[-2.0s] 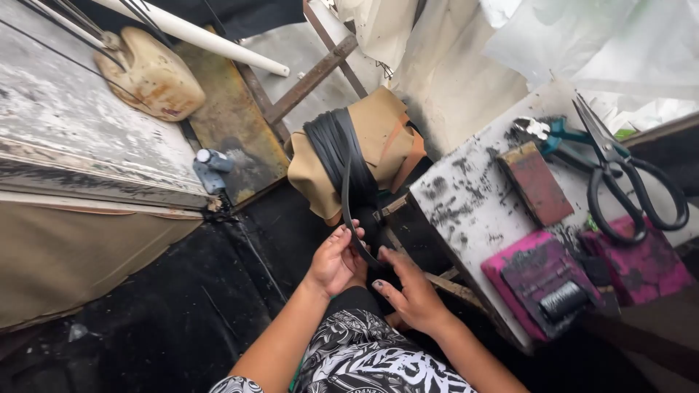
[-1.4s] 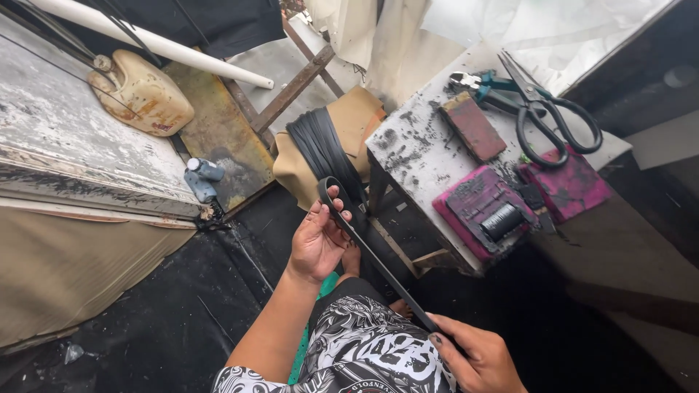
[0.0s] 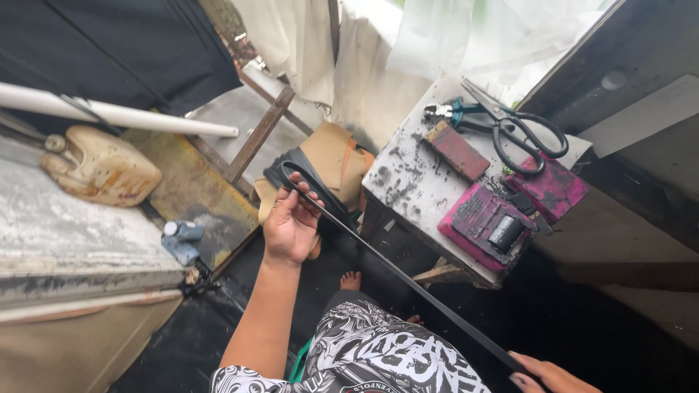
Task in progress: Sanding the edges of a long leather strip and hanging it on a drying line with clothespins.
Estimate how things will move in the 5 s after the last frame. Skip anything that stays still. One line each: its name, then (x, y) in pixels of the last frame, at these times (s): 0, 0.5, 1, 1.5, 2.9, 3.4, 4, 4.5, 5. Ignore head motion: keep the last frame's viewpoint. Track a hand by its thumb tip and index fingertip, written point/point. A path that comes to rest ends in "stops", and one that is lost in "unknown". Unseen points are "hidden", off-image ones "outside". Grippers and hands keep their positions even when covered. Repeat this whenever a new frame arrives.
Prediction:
long black leather strip: (399, 273) (425, 233) (399, 178) (404, 163) (485, 196) (503, 209) (525, 225) (552, 245) (568, 269)
left hand: (293, 192)/(298, 176) (283, 127)/(281, 120) (273, 114)/(279, 103) (330, 132)/(325, 134) (465, 184)/(468, 181) (478, 196)/(481, 195) (498, 212)/(505, 210) (514, 208)/(508, 208) (513, 206)/(507, 208)

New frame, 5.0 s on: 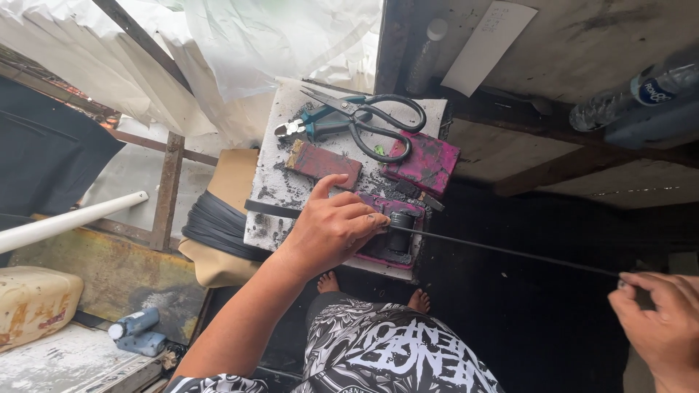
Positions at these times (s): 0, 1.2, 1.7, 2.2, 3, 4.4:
long black leather strip: (470, 242) (464, 231) (466, 244) (462, 246) (413, 232) (434, 228)
left hand: (385, 221)/(382, 224) (413, 229)/(417, 225) (420, 233)/(423, 231) (418, 241)/(420, 239) (373, 219)/(378, 218) (382, 211)/(382, 214)

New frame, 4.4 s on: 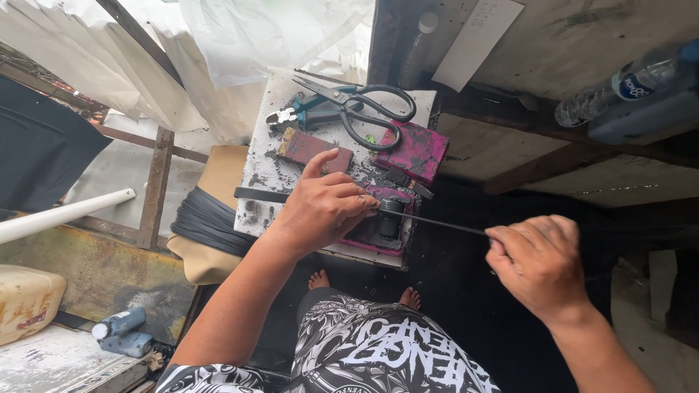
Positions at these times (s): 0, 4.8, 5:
long black leather strip: (426, 221) outside outside

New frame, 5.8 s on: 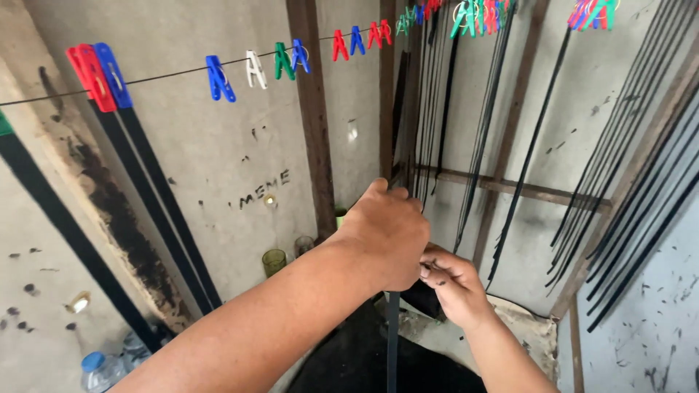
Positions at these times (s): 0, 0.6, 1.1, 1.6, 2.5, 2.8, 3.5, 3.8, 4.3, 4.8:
long black leather strip: (393, 338) (406, 287) (433, 220) (441, 177) (398, 133) (379, 126) (378, 117) (382, 118) (389, 124) (382, 128)
left hand: (415, 268)/(399, 246) (424, 212)/(418, 192) (410, 144)/(404, 134) (418, 115)/(411, 104) (402, 28)/(400, 29) (404, 10)/(397, 10) (404, 10)/(398, 19) (406, 11)/(397, 18) (400, 17)/(396, 14) (404, 12)/(404, 16)
right hand: (422, 269)/(407, 262) (420, 222)/(422, 216) (449, 167)/(449, 159) (451, 118)/(451, 111) (411, 83)/(411, 79) (395, 69)/(394, 63) (392, 53)/(394, 47) (393, 51)/(394, 45) (406, 87)/(398, 82) (407, 146)/(396, 146)

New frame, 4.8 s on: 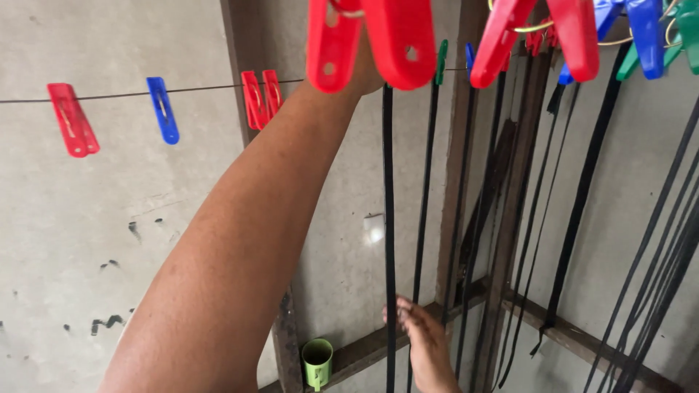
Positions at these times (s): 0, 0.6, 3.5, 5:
right hand: (408, 309)/(395, 298) (411, 328)/(393, 333) unknown

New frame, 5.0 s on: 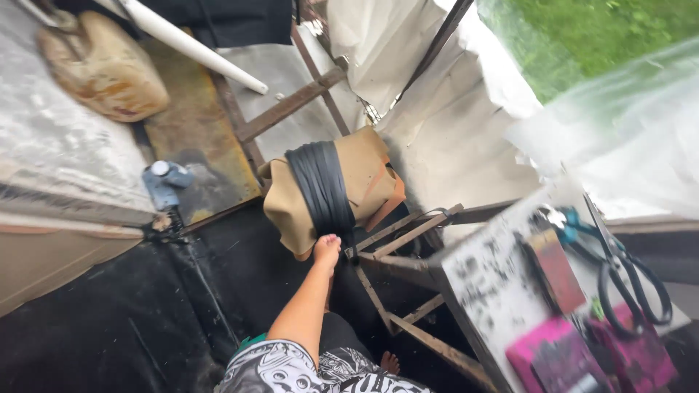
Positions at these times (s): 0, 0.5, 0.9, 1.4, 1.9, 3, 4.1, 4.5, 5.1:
long black leather strip: hidden (338, 178) (335, 176) (337, 200) (366, 273) outside outside (488, 354) (571, 356)
left hand: (340, 238)/(336, 236) (339, 184)/(331, 186) (339, 181)/(335, 183) (337, 207)/(348, 203) (366, 270)/(363, 270) (339, 288)/(356, 281) (342, 200)/(354, 190) (371, 159)/(382, 151) (506, 361)/(509, 365)

